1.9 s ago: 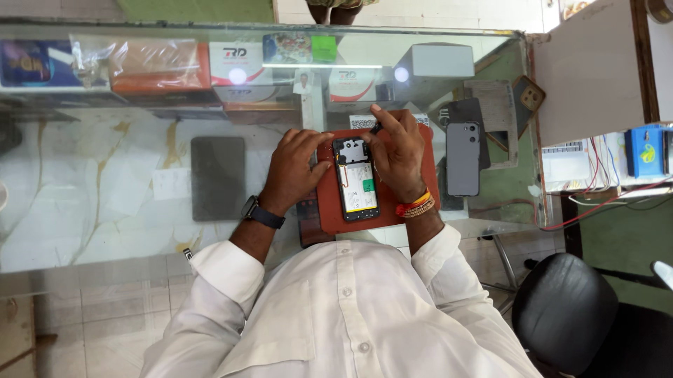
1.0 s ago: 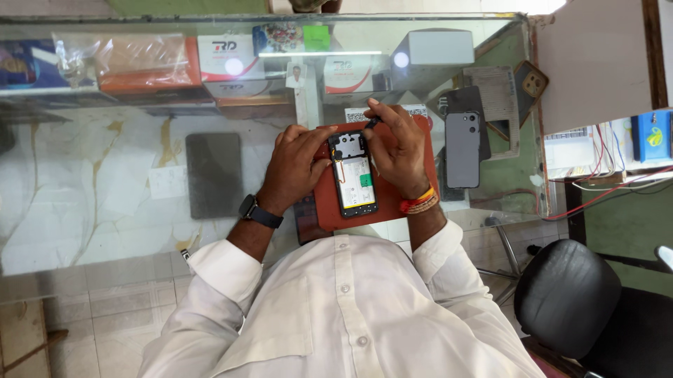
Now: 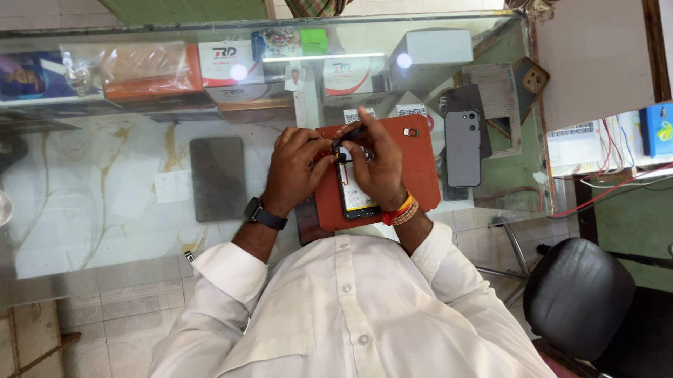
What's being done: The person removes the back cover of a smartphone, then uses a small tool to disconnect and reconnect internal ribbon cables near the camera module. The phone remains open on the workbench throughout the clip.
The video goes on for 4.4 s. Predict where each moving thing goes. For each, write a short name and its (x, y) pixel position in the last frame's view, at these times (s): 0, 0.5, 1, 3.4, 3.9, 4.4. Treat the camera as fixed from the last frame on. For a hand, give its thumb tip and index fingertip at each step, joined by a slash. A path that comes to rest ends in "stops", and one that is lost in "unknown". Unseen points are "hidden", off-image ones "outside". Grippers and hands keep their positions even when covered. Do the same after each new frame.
small dark screwdriver: (351, 134) (381, 142) hidden (405, 199) (447, 171) (446, 180)
right hand: (350, 143)/(362, 109) (383, 157)/(389, 118) (342, 198)/(387, 143) (391, 196)/(403, 157) (438, 175)/(454, 151) (441, 180)/(464, 169)

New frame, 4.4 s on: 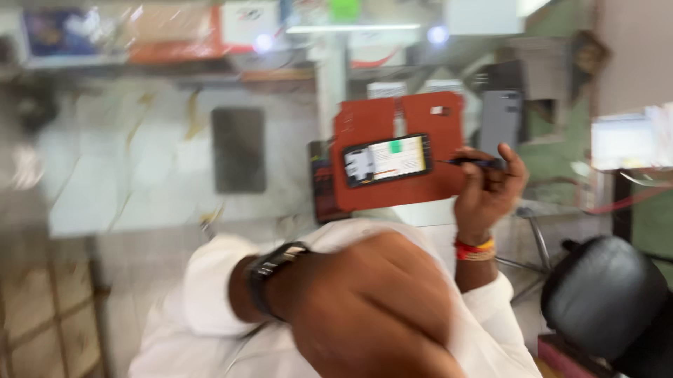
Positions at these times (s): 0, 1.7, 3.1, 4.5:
opened smartphone with exposed battery: (387, 160) (387, 160) (395, 147) (396, 151)
small dark screwdriver: (476, 163) (453, 163) (471, 161) (447, 165)
right hand: (470, 163)/(499, 152) (454, 161)/(472, 147) (466, 160)/(498, 142) (433, 163)/(456, 150)

